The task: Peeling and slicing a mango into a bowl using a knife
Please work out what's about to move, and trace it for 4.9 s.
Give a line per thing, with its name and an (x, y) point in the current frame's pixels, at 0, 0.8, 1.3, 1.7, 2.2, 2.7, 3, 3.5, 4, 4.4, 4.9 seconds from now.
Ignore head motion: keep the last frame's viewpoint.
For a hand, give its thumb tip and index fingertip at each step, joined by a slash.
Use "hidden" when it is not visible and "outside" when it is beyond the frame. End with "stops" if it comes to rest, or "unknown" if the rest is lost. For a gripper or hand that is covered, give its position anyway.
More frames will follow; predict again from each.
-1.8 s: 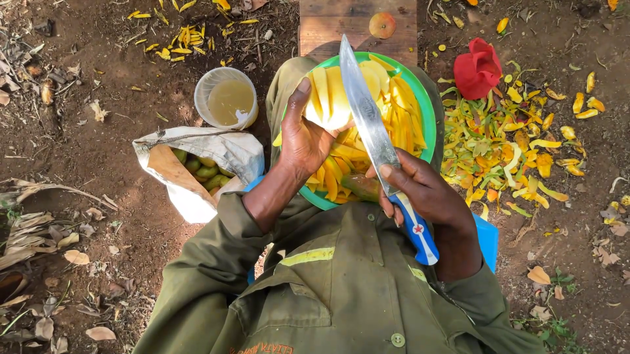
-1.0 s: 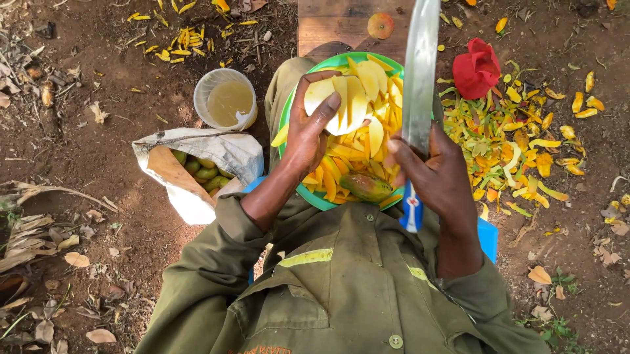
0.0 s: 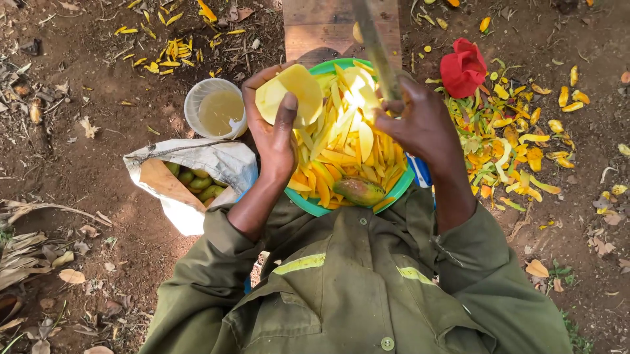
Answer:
large knife with blue handle: (388, 81) (361, 85) (375, 101) (391, 103) (378, 104) (372, 105) (374, 101) (372, 106) (361, 118) (346, 128) (347, 127)
peeled mango: (289, 97) (299, 97) (340, 112) (360, 120) (351, 123) (344, 123) (342, 120) (340, 126) (318, 107) stops
left hand: (290, 98)/(276, 73) (280, 93)/(291, 73) (340, 110)/(337, 74) (355, 104)/(366, 81) (347, 107)/(354, 90) (344, 108)/(343, 95) (337, 107)/(343, 94) (336, 107)/(343, 95) (311, 91)/(313, 77) (310, 95)/(304, 81) (314, 97)/(305, 82)
right hand: (373, 117)/(380, 98) (354, 111)/(368, 106) (350, 130)/(362, 100) (357, 144)/(373, 96) (351, 153)/(367, 103) (345, 154)/(361, 105) (347, 149)/(364, 105) (351, 145)/(363, 104) (365, 149)/(365, 134) (356, 160)/(362, 156) (357, 167)/(363, 155)

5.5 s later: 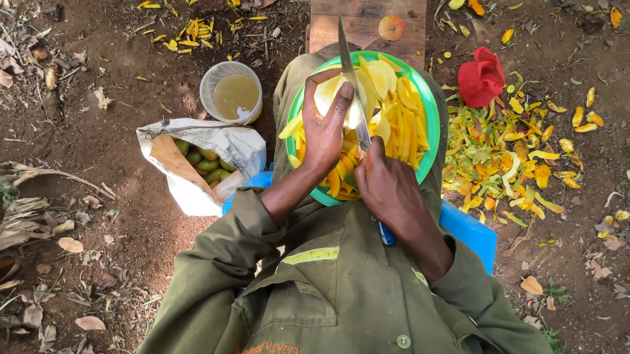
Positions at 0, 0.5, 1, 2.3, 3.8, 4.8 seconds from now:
large knife with blue handle: (362, 130) (364, 131) (404, 94) (374, 124) (368, 133) (362, 134)
left hand: (346, 87)/(334, 71) (347, 87)/(334, 66) (360, 99)/(345, 72) (343, 84)/(337, 69) (365, 101)/(341, 82) (359, 91)/(335, 74)
right hand: (364, 158)/(371, 140) (368, 160)/(372, 148) (373, 114)/(385, 93) (377, 154)/(385, 147) (365, 160)/(374, 145) (363, 163)/(371, 145)

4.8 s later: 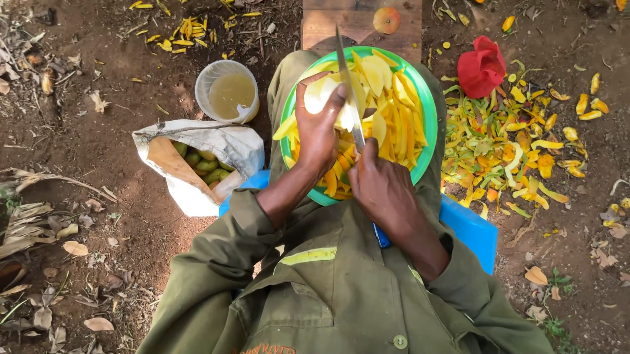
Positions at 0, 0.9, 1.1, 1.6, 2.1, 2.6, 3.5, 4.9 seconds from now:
large knife with blue handle: (357, 134) (383, 145) (394, 117) (411, 96) (375, 97) (355, 115) stops
peeled mango: (333, 99) (331, 94) (328, 93) (323, 87) (324, 87) (332, 94) (330, 97) (331, 101)
left hand: (352, 90)/(327, 73) (346, 88)/(318, 68) (335, 85)/(316, 67) (331, 78)/(314, 65) (302, 72)/(313, 64) (321, 83)/(319, 66) (318, 83)/(315, 67) (321, 92)/(316, 77)
right hand: (359, 163)/(366, 144) (382, 168)/(386, 165) (378, 142)/(391, 141) (388, 122)/(393, 110) (367, 121)/(383, 120) (362, 145)/(363, 130) (362, 148)/(366, 134) (355, 145)/(362, 131)

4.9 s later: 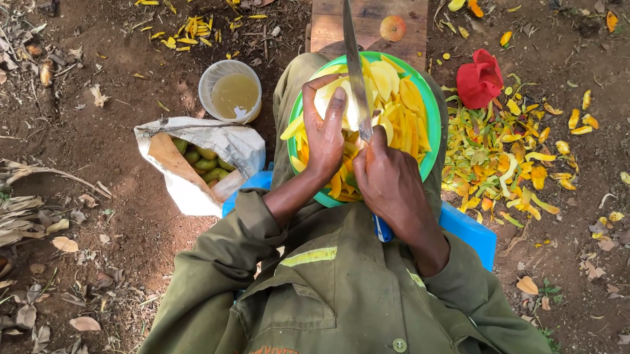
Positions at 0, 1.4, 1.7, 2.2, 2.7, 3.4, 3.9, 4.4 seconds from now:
large knife with blue handle: (364, 120) (369, 130) (373, 128) (372, 130) (376, 126) (373, 132) (377, 132) (414, 114)
left hand: (332, 94)/(327, 78) (330, 91)/(325, 77) (327, 94)/(321, 79) (327, 97)/(321, 81) (342, 104)/(334, 88) (338, 97)/(331, 82) (347, 99)/(337, 80) (346, 94)/(347, 76)
right hand: (364, 147)/(370, 133) (372, 157)/(377, 139) (374, 154)/(379, 139) (372, 158)/(379, 141) (375, 154)/(383, 137) (375, 159)/(379, 144) (379, 164)/(384, 147) (406, 143)/(400, 141)

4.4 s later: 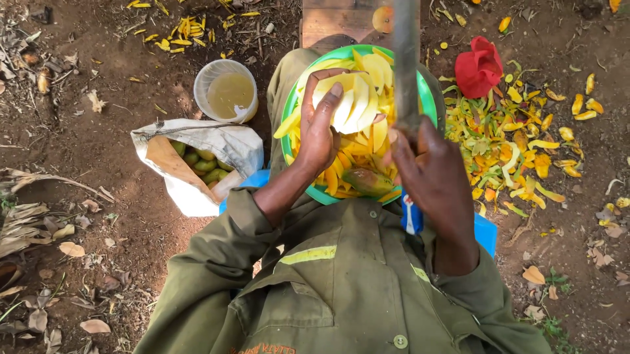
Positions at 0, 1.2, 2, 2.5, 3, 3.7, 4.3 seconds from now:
large knife with blue handle: (407, 108) (417, 93) (400, 91) (387, 97) (361, 114) (396, 97) (370, 125)
peeled mango: (345, 101) (334, 95) (337, 92) (347, 105) (327, 89) (355, 114) (344, 107)
left hand: (338, 90)/(339, 71) (324, 80)/(328, 70) (314, 77)/(323, 67) (332, 94)/(339, 73) (306, 81)/(315, 60) (345, 101)/(356, 81) (334, 91)/(336, 73)
right hand: (399, 138)/(394, 136) (390, 111)/(401, 91) (364, 115)/(376, 103) (362, 125)/(373, 106) (365, 145)/(373, 139) (369, 117)/(382, 100) (376, 149)/(377, 143)

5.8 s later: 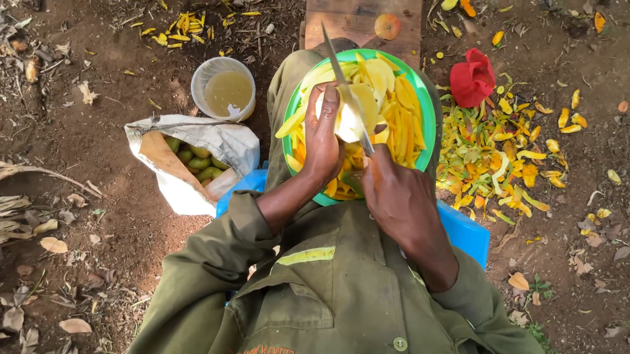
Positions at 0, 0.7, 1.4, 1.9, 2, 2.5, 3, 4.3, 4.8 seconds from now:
large knife with blue handle: (365, 140) (434, 96) (413, 78) (374, 86) (390, 89) (464, 102) (412, 108) (427, 119) (439, 115)
peeled mango: (348, 111) (343, 105) (340, 96) (353, 104) (355, 101) (369, 102) (370, 108) stops
left hand: (327, 95)/(332, 86) (327, 81)/(339, 72) (318, 76)/(331, 71) (329, 84)/(344, 70) (327, 83)/(351, 72) (344, 86)/(364, 73) (387, 148)/(363, 71) (334, 84)/(366, 63) (361, 114)/(381, 77)
right hand: (372, 167)/(374, 148) (403, 112)/(411, 101) (403, 94)/(412, 91) (361, 117)/(377, 119) (374, 120)/(373, 104) (422, 129)/(438, 113) (393, 149)/(399, 139) (378, 146)/(399, 131) (396, 132)/(417, 106)

